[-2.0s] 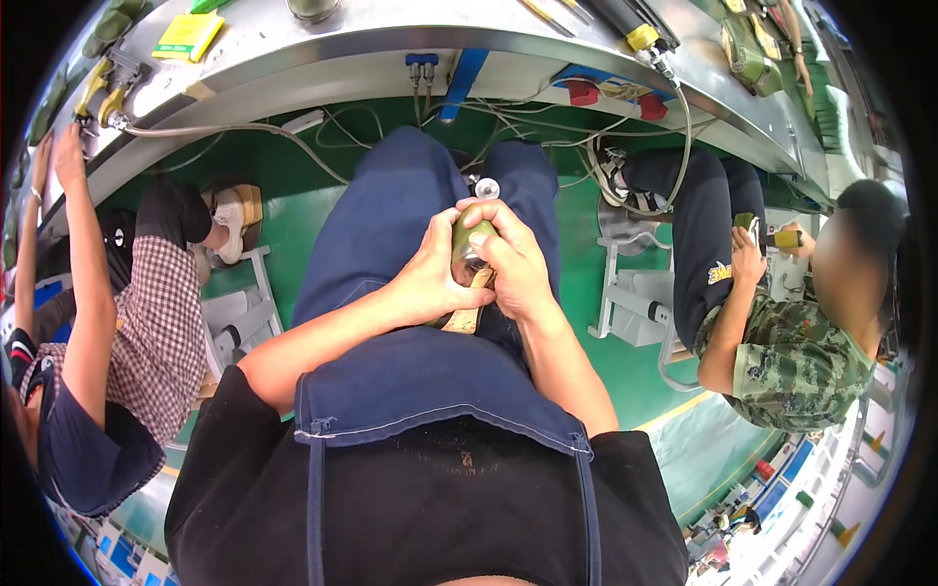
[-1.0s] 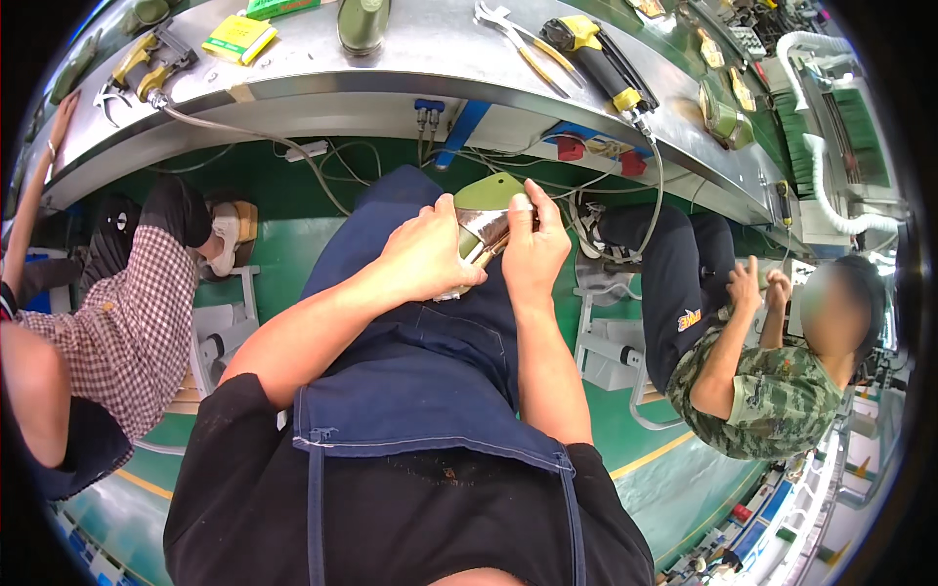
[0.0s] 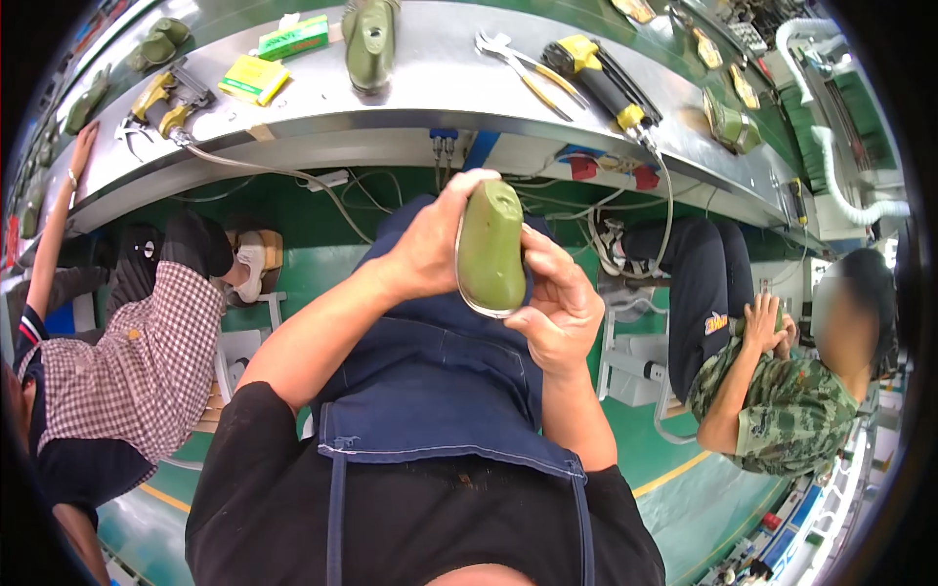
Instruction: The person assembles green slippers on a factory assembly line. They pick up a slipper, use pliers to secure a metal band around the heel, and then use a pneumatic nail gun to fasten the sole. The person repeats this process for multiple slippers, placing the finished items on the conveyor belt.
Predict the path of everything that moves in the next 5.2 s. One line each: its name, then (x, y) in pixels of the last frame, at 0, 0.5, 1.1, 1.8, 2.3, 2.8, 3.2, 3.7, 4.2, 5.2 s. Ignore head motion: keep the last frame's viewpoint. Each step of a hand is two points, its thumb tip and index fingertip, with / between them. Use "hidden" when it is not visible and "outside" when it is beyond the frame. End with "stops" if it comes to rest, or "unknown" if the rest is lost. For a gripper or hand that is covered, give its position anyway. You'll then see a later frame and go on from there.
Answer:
green slipper on a last with silver band: (491, 249) (518, 141) (449, 9) outside outside outside outside outside outside outside
green slipper on a last with silver band: (371, 42) (371, 42) outside outside stops
left hand: (501, 264)/(494, 172) (471, 141)/(468, 56) (378, 14)/(363, 5) outside outside outside outside outside outside outside
right hand: (503, 326)/(530, 253) (523, 186)/(530, 131) (446, 25)/outside outside (545, 85)/(559, 44) (516, 10)/outside outside outside (469, 18)/outside outside

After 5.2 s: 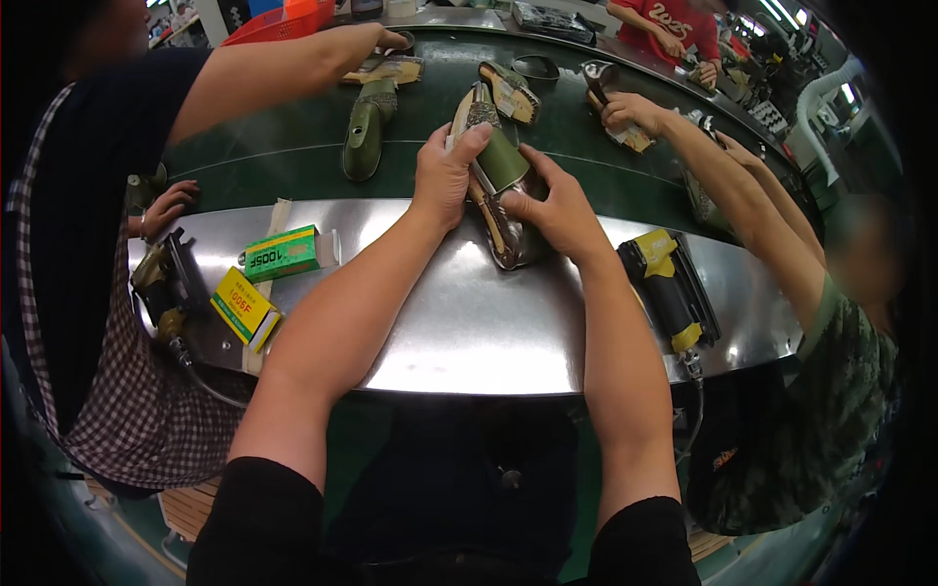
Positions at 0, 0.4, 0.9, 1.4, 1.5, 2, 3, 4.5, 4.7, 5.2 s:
green slipper on a last with silver band: (497, 170) (499, 172) (496, 175) (497, 183) (493, 176) (477, 138) (380, 125) (307, 136) stops
green slipper on a last with glitter strap: hidden hidden hidden hidden hidden hidden hidden (585, 122) (575, 106) (515, 272)
left hand: (484, 126)/(480, 123) (483, 126)/(480, 122) (481, 128)/(476, 122) (469, 124)/(478, 129) (460, 113)/(472, 119) (427, 119)/(460, 107) (359, 126)/(380, 126) (496, 151)/(476, 129) (464, 127)/(452, 123) (513, 172)/(524, 148)
right hand: (499, 196)/(519, 155) (494, 200)/(514, 152) (504, 182)/(514, 153) (527, 159)/(525, 152) (550, 153)/(537, 153) (551, 157)/(543, 144) (488, 207)/(487, 176) (592, 139)/(591, 139) (608, 130)/(601, 126) (498, 141)/(496, 160)

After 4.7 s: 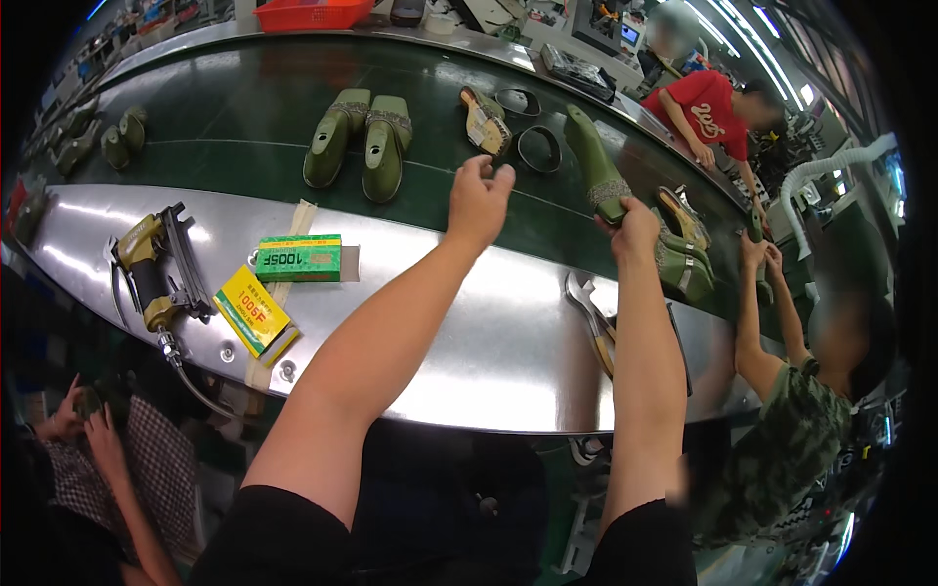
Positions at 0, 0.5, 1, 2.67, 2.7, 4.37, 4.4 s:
green slipper on a last with glitter strap: (596, 166) (521, 314) (529, 322) (526, 366) (526, 366) (510, 563) (506, 558)
shiny metallic band: (539, 148) (539, 148) (534, 147) (605, 330) (601, 329) (534, 565) (524, 560)
left hand: (502, 168)/(486, 158) (547, 226)/(551, 200) (553, 244)/(562, 237) (616, 279)/(623, 255) (599, 274)/(607, 254) outside/(508, 533) (500, 581)/(500, 532)
right hand: (622, 194)/(615, 188) (533, 190)/(523, 206) (518, 185)/(525, 157) (645, 313)/(632, 289) (635, 318)/(622, 294) (559, 549)/(530, 538) (548, 543)/(528, 530)

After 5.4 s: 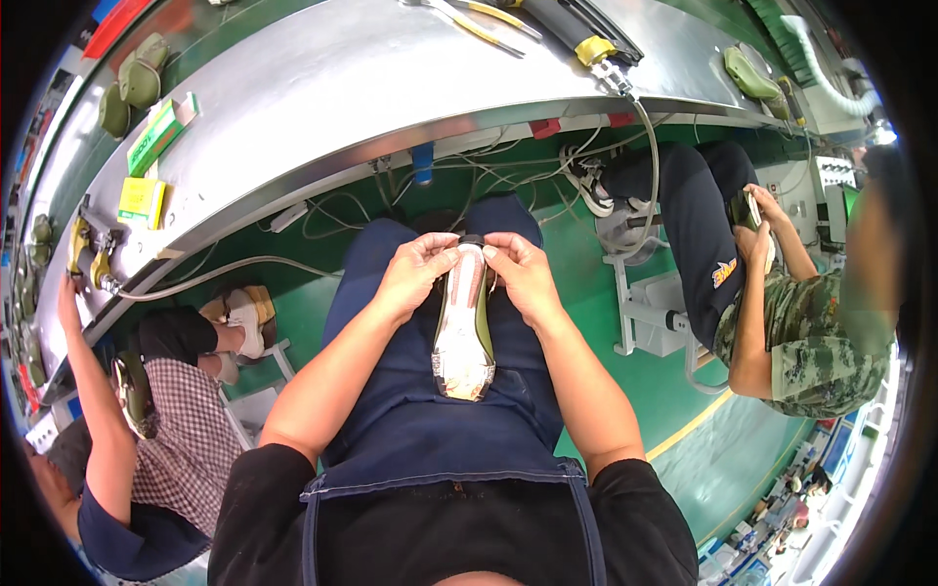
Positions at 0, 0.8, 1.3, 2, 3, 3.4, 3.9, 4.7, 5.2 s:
yellow-handled pliers: (472, 16) (472, 16) (472, 16) (472, 16) (472, 16) (472, 16) (472, 16) (540, 268) (530, 320)
left hand: (456, 252)/(458, 242) (462, 259)/(465, 241) (463, 252)/(463, 238) (464, 254)/(465, 239) (477, 331)/(468, 304) (474, 322)/(458, 309) (479, 326)/(455, 294) (480, 332)/(448, 269) unknown
right hand: (485, 249)/(482, 243) (484, 259)/(484, 241) (483, 253)/(483, 241) (478, 253)/(480, 247) (458, 305)/(457, 311) (463, 300)/(466, 314) (471, 61)/(488, 22) (538, 291)/(548, 275) (548, 339)/(547, 329)

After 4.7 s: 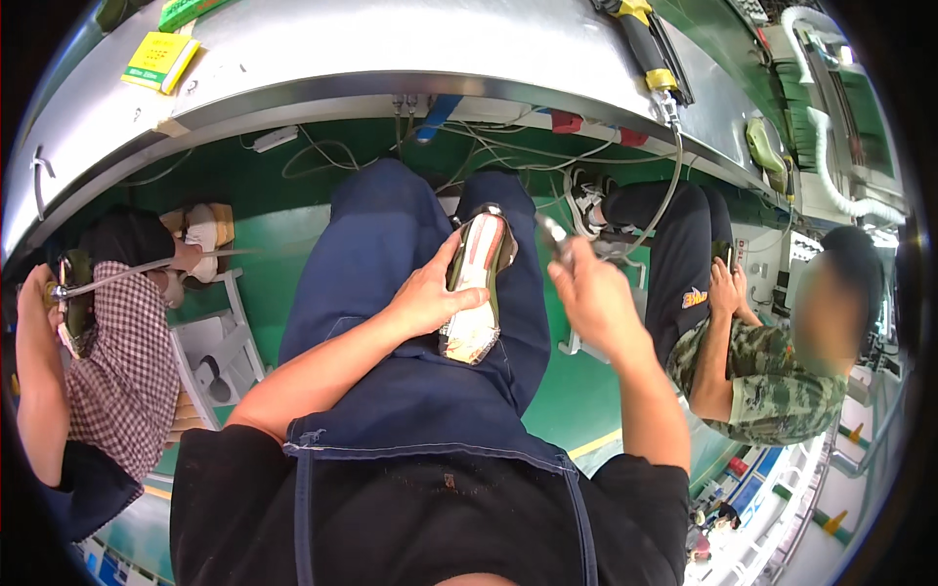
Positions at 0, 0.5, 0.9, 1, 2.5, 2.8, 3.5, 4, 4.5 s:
yellow-handled pliers: (563, 248) (530, 295) (529, 287) (529, 286) (523, 287) (517, 286) (515, 292) (511, 266) (503, 278)
right hand: (556, 268)/(567, 256) (542, 317)/(543, 307) (542, 306)/(545, 302) (543, 306)/(546, 301) (533, 306)/(538, 303) (531, 307)/(535, 300) (536, 311)/(541, 298) (516, 280)/(510, 222) (506, 291)/(501, 241)

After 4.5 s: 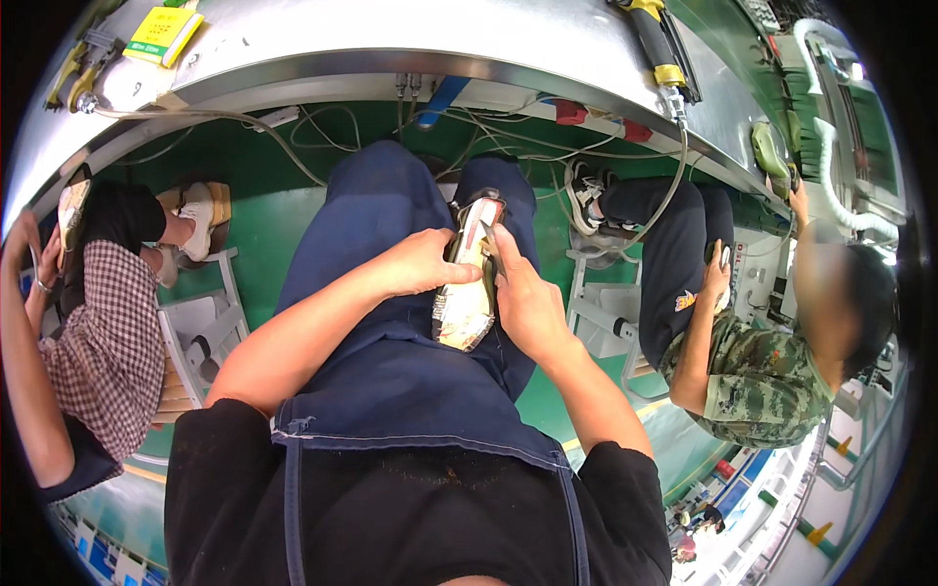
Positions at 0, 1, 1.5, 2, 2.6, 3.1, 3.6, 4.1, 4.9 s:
yellow-handled pliers: (498, 268) (505, 250) (509, 251) (509, 253) (505, 252) (646, 95) hidden hidden hidden
yellow and black pneumatic nail gun: (660, 41) (660, 41) (660, 41) (660, 41) (660, 41) (660, 41) (649, 44) (564, 264) (540, 238)
left hand: (478, 275)/(460, 253) (472, 271)/(462, 214) (475, 270)/(458, 210) (472, 272)/(464, 214) (475, 227)/(483, 217) (476, 236)/(475, 210) (475, 241)/(472, 209) (477, 237)/(472, 206) (485, 243)/(476, 206)
right hand: (500, 281)/(498, 230) (534, 266)/(524, 253) (520, 266)/(523, 252) (532, 259)/(526, 252) (534, 256)/(531, 250) (640, 117)/(644, 97) (653, 63)/(665, 51) (574, 302)/(577, 284) (563, 286)/(562, 267)

